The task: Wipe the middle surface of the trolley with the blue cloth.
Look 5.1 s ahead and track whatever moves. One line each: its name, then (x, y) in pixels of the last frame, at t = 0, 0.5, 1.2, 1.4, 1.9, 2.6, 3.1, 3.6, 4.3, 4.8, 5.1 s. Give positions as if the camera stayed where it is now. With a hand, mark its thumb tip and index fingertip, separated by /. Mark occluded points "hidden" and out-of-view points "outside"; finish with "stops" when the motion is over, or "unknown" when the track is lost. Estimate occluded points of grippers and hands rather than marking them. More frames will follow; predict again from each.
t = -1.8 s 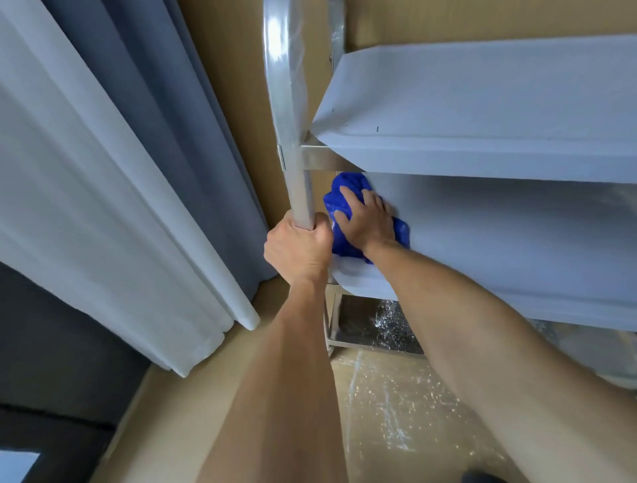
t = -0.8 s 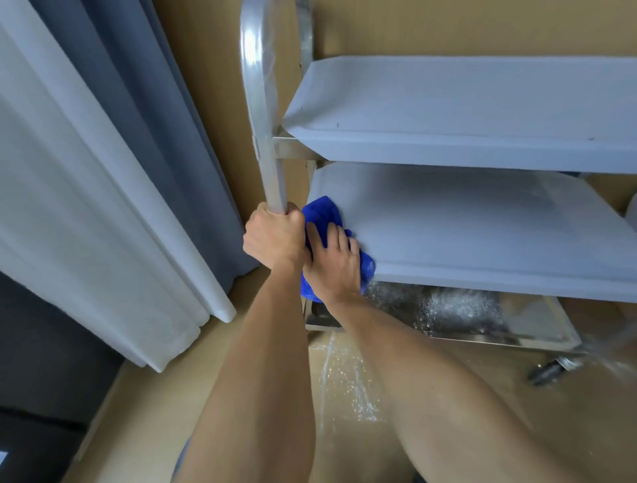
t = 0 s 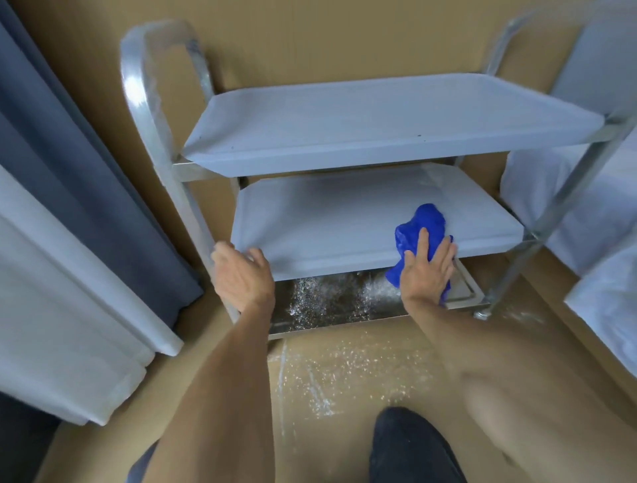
blue cloth: (420, 244) (441, 222) (350, 199) (369, 204) (432, 207) (250, 214) (358, 205) (254, 208) (297, 205) (242, 232) (251, 270)
left hand: (247, 247)/(233, 250) (317, 232)/(312, 235) (329, 215)/(323, 214) (326, 216)/(320, 213) (272, 237)/(259, 235) (256, 244)/(233, 247) (260, 243)/(233, 246) (254, 242)/(230, 248) (207, 207)/(199, 223) (203, 214)/(194, 230) (209, 215)/(203, 231)
right hand: (409, 253)/(427, 232) (433, 214)/(451, 199) (338, 192)/(341, 181) (366, 197)/(369, 185) (424, 203)/(445, 189) (251, 212)/(244, 197) (355, 192)/(362, 185) (259, 208)/(255, 194) (297, 205)/(298, 181) (233, 222)/(222, 218) (236, 257)/(228, 257)

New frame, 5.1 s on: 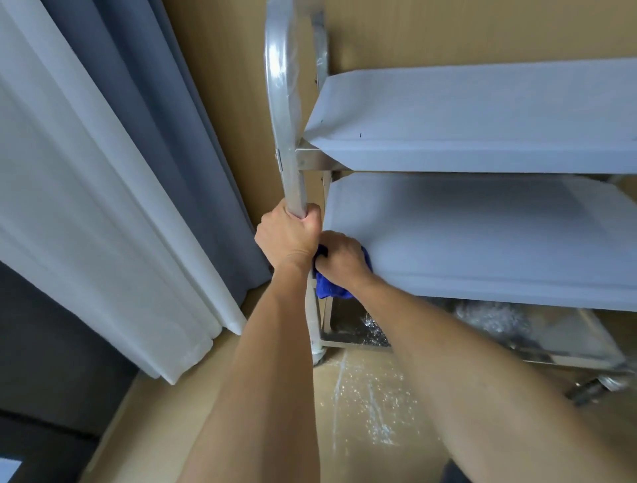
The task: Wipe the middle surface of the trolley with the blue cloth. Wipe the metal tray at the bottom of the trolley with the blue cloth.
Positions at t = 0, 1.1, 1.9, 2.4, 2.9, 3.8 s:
blue cloth: (338, 274) (527, 265) (430, 265) outside outside (353, 313)
right hand: (324, 256)/(317, 255) (538, 288)/(554, 262) (446, 291)/(453, 259) outside (630, 368)/outside (336, 335)/(340, 317)

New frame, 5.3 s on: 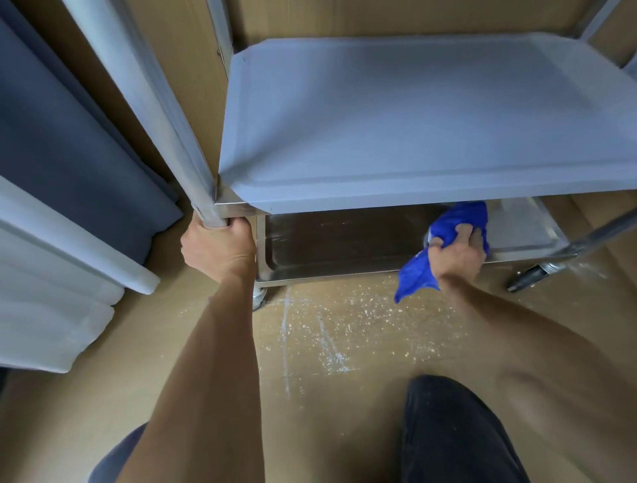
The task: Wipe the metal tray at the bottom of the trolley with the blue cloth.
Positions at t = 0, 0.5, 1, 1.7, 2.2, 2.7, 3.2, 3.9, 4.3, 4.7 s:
blue cloth: (448, 242) (275, 259) (415, 246) (290, 270) (506, 247) (534, 242) (536, 238) (539, 235) (395, 253) (467, 240)
left hand: (222, 223)/(217, 226) (221, 223)/(217, 228) (232, 212)/(227, 219) (230, 222)/(225, 223) unknown
right hand: (440, 239)/(459, 235) (255, 260)/(256, 245) (401, 246)/(411, 234) (276, 285)/(275, 265) (504, 244)/(510, 238) (519, 240)/(535, 234) (514, 225)/(524, 219) (524, 226)/(535, 216) (388, 252)/(381, 233) (454, 235)/(460, 215)

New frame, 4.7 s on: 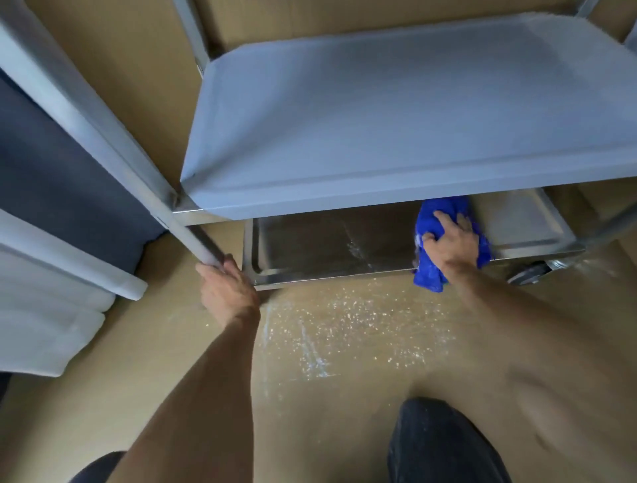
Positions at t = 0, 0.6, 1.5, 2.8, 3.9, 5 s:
blue cloth: (446, 239) (263, 325) (354, 237) (308, 235) (566, 223) (312, 263)
left hand: (222, 257)/(217, 270) (219, 266)/(217, 275) (216, 248)/(215, 270) (217, 249)/(216, 258) (368, 260)/(361, 254) (220, 264)/(211, 272)
right hand: (431, 235)/(439, 213) (266, 280)/(264, 271) (327, 240)/(357, 219) (277, 245)/(291, 226) (546, 213)/(569, 199) (306, 295)/(297, 263)

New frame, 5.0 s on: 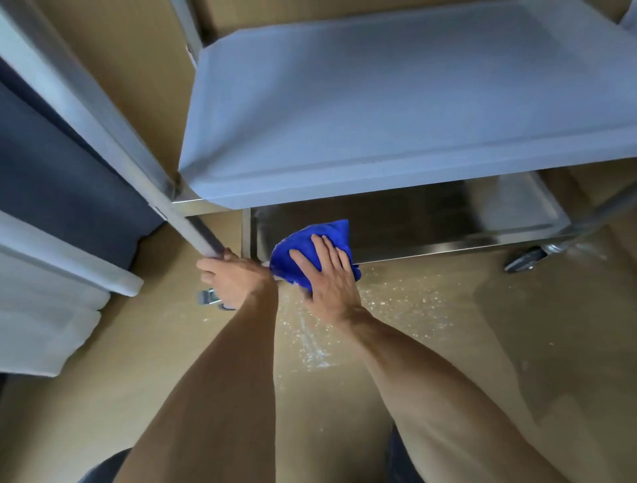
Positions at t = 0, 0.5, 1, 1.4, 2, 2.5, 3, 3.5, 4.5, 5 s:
blue cloth: (314, 253) (533, 212) (305, 251) (311, 252) (529, 230) (413, 236) (341, 347) (395, 386) (436, 387) (437, 344)
right hand: (308, 285)/(298, 253) (510, 206)/(542, 196) (283, 278)/(285, 250) (311, 286)/(295, 251) (510, 235)/(523, 214) (392, 260)/(394, 230) (373, 308)/(352, 323) (434, 339)/(399, 362) (504, 299)/(442, 333) (481, 309)/(471, 306)

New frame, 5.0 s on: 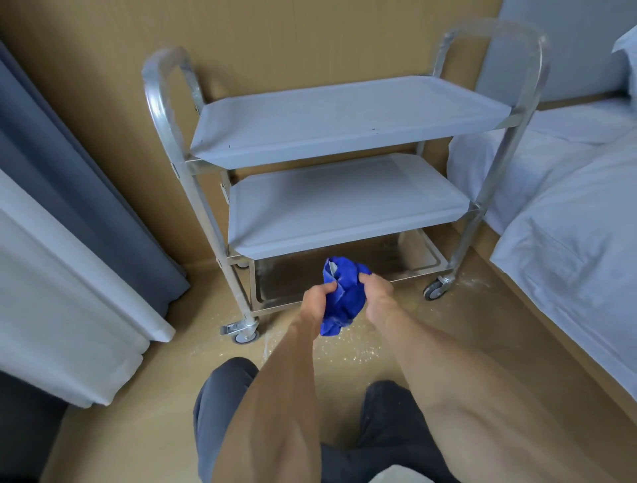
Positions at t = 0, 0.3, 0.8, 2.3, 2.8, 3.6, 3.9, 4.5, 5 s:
blue cloth: (342, 294) (341, 280) (359, 280) (351, 274) (366, 256) (352, 271) (348, 289) (389, 277) (349, 278)
left hand: (337, 289)/(343, 291) (293, 282)/(301, 278) (362, 269)/(366, 267) (348, 162)/(345, 169) (352, 226)/(359, 237) (327, 185)/(340, 199) (315, 187)/(322, 203) (385, 258)/(383, 263) (381, 263)/(375, 253)
right hand: (355, 278)/(353, 278) (372, 254)/(371, 258) (359, 198)/(375, 203) (363, 252)/(346, 276) (364, 238)/(354, 233) (371, 266)/(367, 283) (358, 252)/(347, 263) unknown

